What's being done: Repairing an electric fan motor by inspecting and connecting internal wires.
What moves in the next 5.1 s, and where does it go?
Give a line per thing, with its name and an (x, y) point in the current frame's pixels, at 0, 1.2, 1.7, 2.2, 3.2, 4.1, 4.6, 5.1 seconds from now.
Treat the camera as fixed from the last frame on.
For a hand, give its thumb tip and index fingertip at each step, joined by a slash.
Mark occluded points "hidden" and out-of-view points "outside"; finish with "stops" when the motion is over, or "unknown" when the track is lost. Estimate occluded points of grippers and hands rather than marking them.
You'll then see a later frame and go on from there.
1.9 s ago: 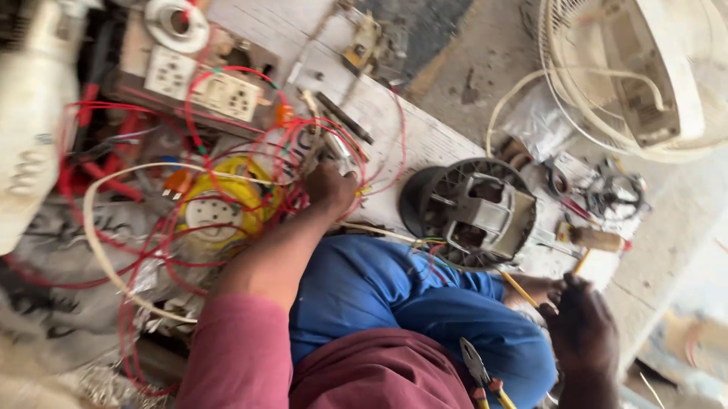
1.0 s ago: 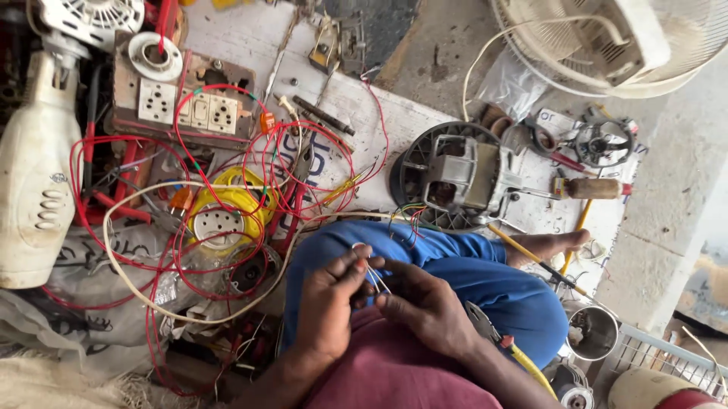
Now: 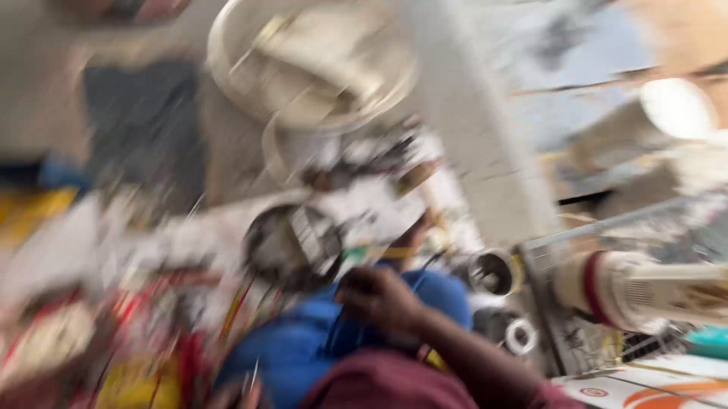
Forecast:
small white cylindrical capacitor with leads: hidden (283, 370) (296, 364) (295, 358) (291, 356) (296, 358) (295, 378) (291, 377)
right hand: (342, 302)/(343, 301) (309, 347)/(303, 339) (314, 337)/(311, 337) (318, 337)/(312, 338) (309, 349)/(305, 337) (314, 328)/(311, 338) (286, 362)/(291, 349) (320, 345)/(316, 343)

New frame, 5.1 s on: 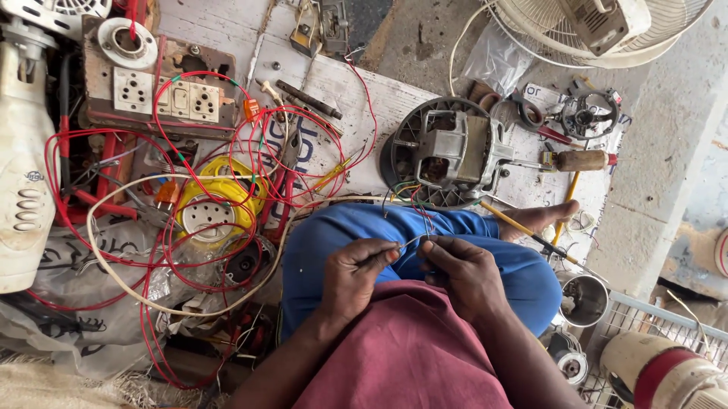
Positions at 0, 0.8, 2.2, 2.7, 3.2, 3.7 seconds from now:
small white cylindrical capacitor with leads: (388, 253) (398, 256) (400, 251) (403, 254) (403, 251) (370, 252)
left hand: (393, 255)/(393, 247) (413, 258)/(416, 243) (411, 250)/(415, 243) (414, 250)/(420, 245) (415, 247)/(420, 242) (368, 222)/(369, 208)
right hand: (430, 247)/(423, 242) (432, 254)/(423, 249) (435, 256)/(428, 253) (430, 256)/(427, 252) (432, 261)/(429, 251) (446, 246)/(438, 252)

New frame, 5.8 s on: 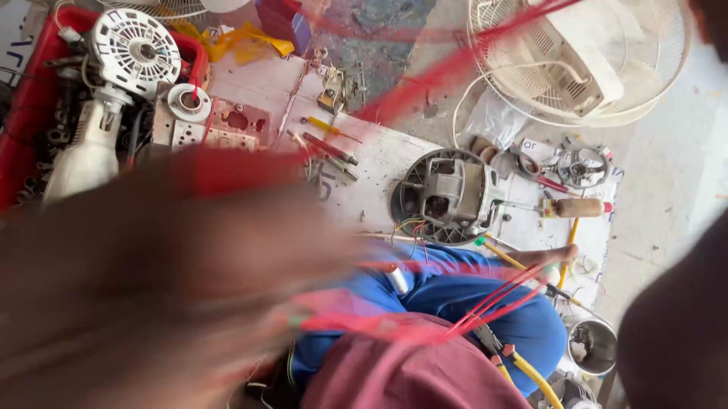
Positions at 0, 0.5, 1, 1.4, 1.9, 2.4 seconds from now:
red test wire with orange plug: (381, 111) (327, 179) (328, 331) (304, 301) (326, 265) (326, 330)

